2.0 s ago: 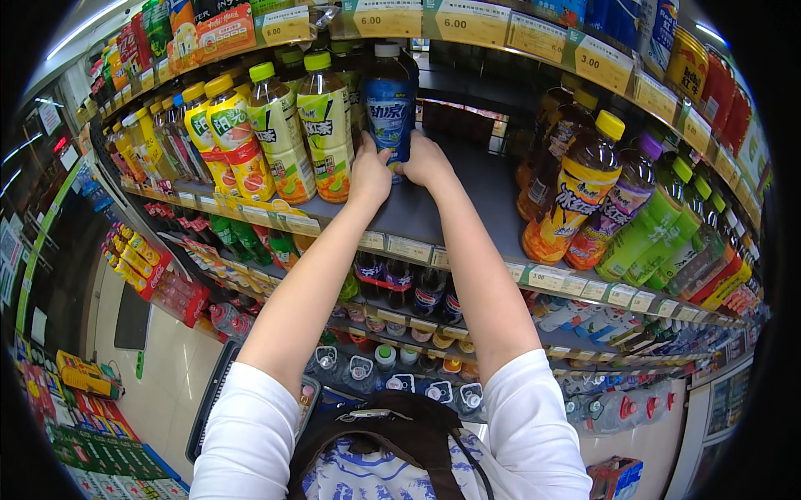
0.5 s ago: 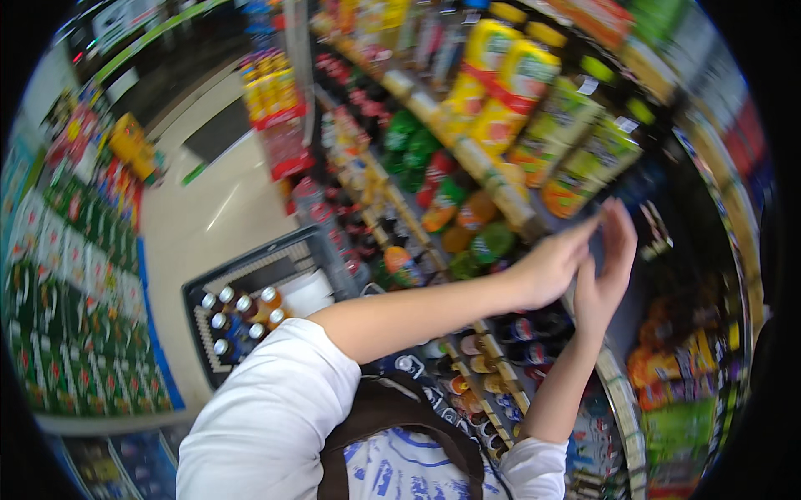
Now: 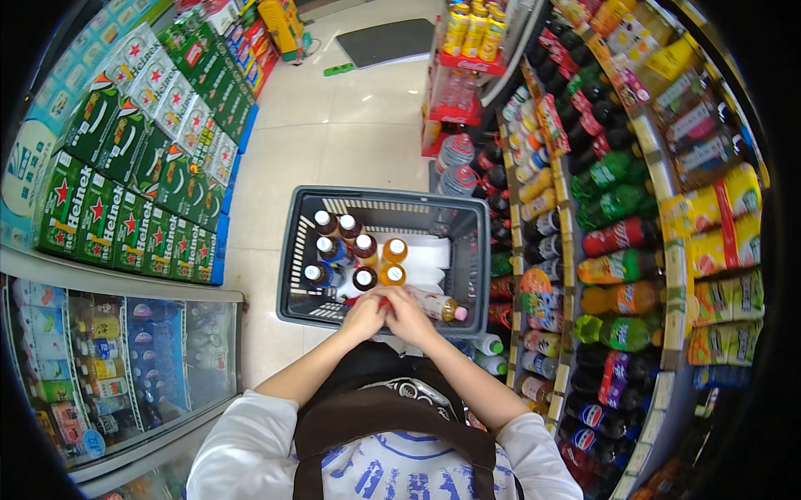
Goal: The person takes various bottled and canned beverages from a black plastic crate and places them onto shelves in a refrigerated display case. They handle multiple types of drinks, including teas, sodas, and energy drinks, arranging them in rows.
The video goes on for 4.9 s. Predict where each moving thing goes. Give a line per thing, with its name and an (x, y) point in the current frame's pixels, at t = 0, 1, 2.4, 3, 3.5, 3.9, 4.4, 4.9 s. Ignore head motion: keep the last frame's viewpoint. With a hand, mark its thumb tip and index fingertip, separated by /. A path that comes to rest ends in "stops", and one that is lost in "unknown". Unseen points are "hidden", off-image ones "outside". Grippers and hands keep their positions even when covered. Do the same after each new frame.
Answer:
blue-label iced tea bottle: (322, 276) (304, 268) (725, 375) (727, 364) (726, 383) stops
blue-label iced tea bottle: (334, 252) (334, 252) (334, 252) (334, 252) (334, 252) (334, 252) (330, 256) (330, 269)
left hand: (389, 305)/(385, 295) (317, 278)/(294, 263) (689, 402)/(708, 368) (695, 375)/(716, 346) (631, 402)/(659, 370) (377, 303)/(376, 289) (341, 266)/(325, 244) (332, 283)/(310, 240)
right hand: (389, 310)/(378, 292) (318, 299)/(320, 258) (697, 408)/(721, 398) (703, 378)/(713, 380) (667, 379)/(683, 370) (383, 304)/(378, 289) (329, 273)/(348, 247) (332, 304)/(349, 264)

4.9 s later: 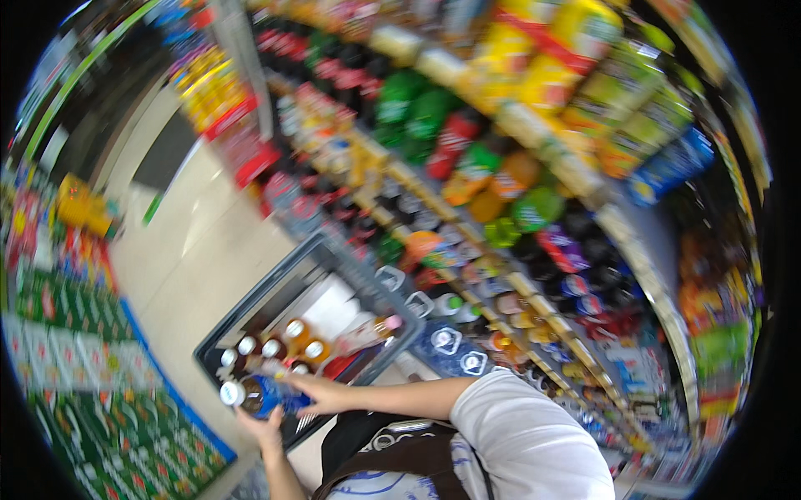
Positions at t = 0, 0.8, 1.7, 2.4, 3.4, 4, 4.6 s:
blue-label iced tea bottle: (269, 395) (677, 159) (669, 157) (671, 163) (672, 168) (670, 177) (670, 177)
left hand: (280, 404)/(237, 387) (640, 211)/(642, 152) (619, 190)/(635, 139) (628, 203)/(630, 152) (634, 205)/(622, 170) (372, 358)/(363, 336) (327, 382)/(304, 357)
right hand: (299, 415)/(278, 377) (652, 203)/(663, 170) (641, 181)/(653, 167) (632, 183)/(650, 175) (636, 188)/(649, 180) (376, 358)/(365, 345) (328, 378)/(315, 354)

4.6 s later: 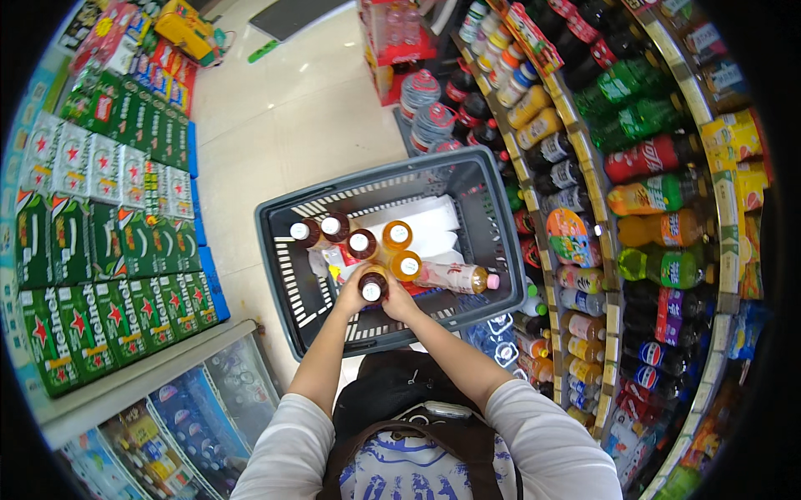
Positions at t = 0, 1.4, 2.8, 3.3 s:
dark tea bottle with yellow label: (373, 286) hidden (761, 296) hidden
left hand: (379, 300)/(371, 264) (701, 428)/(735, 385) (736, 306)/(749, 280) (723, 393)/(739, 373)
right hand: (383, 298)/(383, 267) (712, 399)/(731, 402) (733, 312)/(734, 309) unknown

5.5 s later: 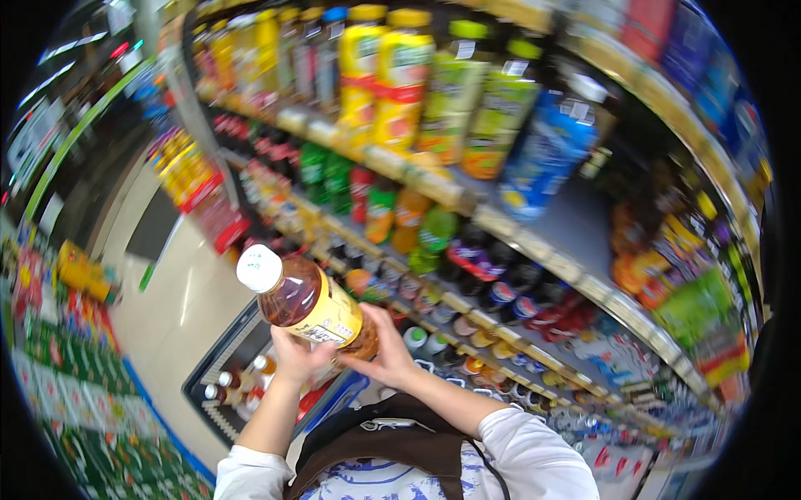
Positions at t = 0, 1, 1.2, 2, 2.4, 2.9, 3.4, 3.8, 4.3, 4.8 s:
dark tea bottle with yellow label: (313, 306) (599, 140) (592, 136) (588, 132) (602, 141) (602, 141) (602, 141) (602, 141) (602, 141) hidden
dark tea bottle with yellow label: (235, 380) (235, 380) (235, 380) (235, 380) (235, 380) (235, 380) (244, 388) (234, 389) (533, 266) (610, 167)
left hand: (337, 342)/(316, 297) (583, 190)/(568, 150) (575, 183)/(561, 140) (571, 178)/(553, 137) (552, 281)/(553, 238) (280, 401)/(256, 391) (258, 392)/(240, 388) (247, 391)/(220, 381) (504, 329)/(488, 248) (599, 223)/(586, 167)
right hand: (343, 360)/(360, 309) (573, 190)/(584, 180) (569, 183)/(582, 173) (558, 176)/(581, 155) (536, 259)/(555, 231) (285, 400)/(264, 381) (252, 400)/(242, 380) (270, 407)/(255, 376) (464, 317)/(512, 260) (575, 218)/(604, 189)

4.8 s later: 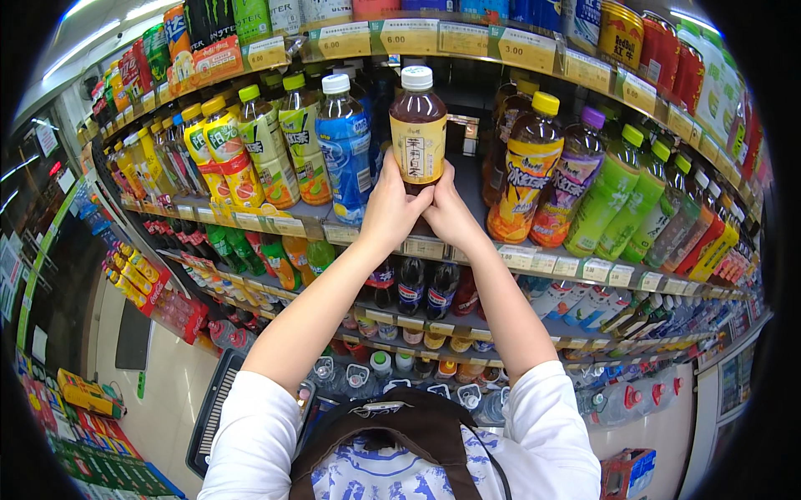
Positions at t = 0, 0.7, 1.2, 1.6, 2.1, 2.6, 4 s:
dark tea bottle with yellow label: (418, 131) (409, 121) (416, 113) (401, 125) stops
dark tea bottle with yellow label: (220, 460) (220, 460) (220, 460) (220, 460) (220, 460) (224, 462) (420, 139)
left hand: (433, 188)/(398, 145) (416, 169)/(382, 134) (421, 167)/(387, 142) (294, 323)/(279, 293) (270, 458)/(254, 460) (249, 461)/(235, 469) (425, 196)/(395, 158)
right hand: (414, 196)/(436, 154) (403, 174)/(427, 141) (410, 168)/(444, 127) (285, 326)/(278, 306) (277, 464)/(258, 458) (252, 468)/(230, 454) (404, 201)/(438, 152)

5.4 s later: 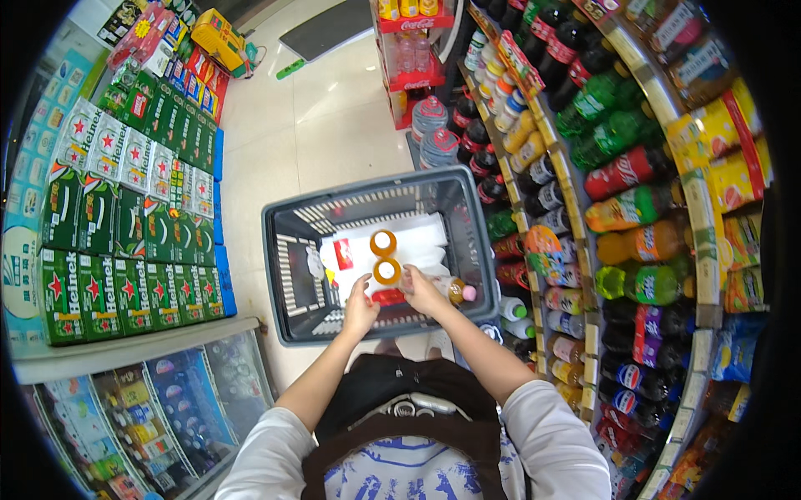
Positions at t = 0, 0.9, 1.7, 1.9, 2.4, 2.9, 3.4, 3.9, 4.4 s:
golden tea bottle with white label: (387, 271) (388, 247) (709, 415) hidden hidden hidden hidden hidden hidden
left hand: (378, 303)/(371, 275) (388, 270)/(394, 237) (656, 463)/(704, 417) unknown
right hand: (406, 293)/(403, 267) (412, 286)/(412, 255) (647, 431)/(686, 430) (673, 448)/(698, 450) (705, 411)/(719, 420) (721, 378)/(729, 384) (731, 364)/(741, 367) (732, 375)/(737, 372) (725, 370)/(734, 375)

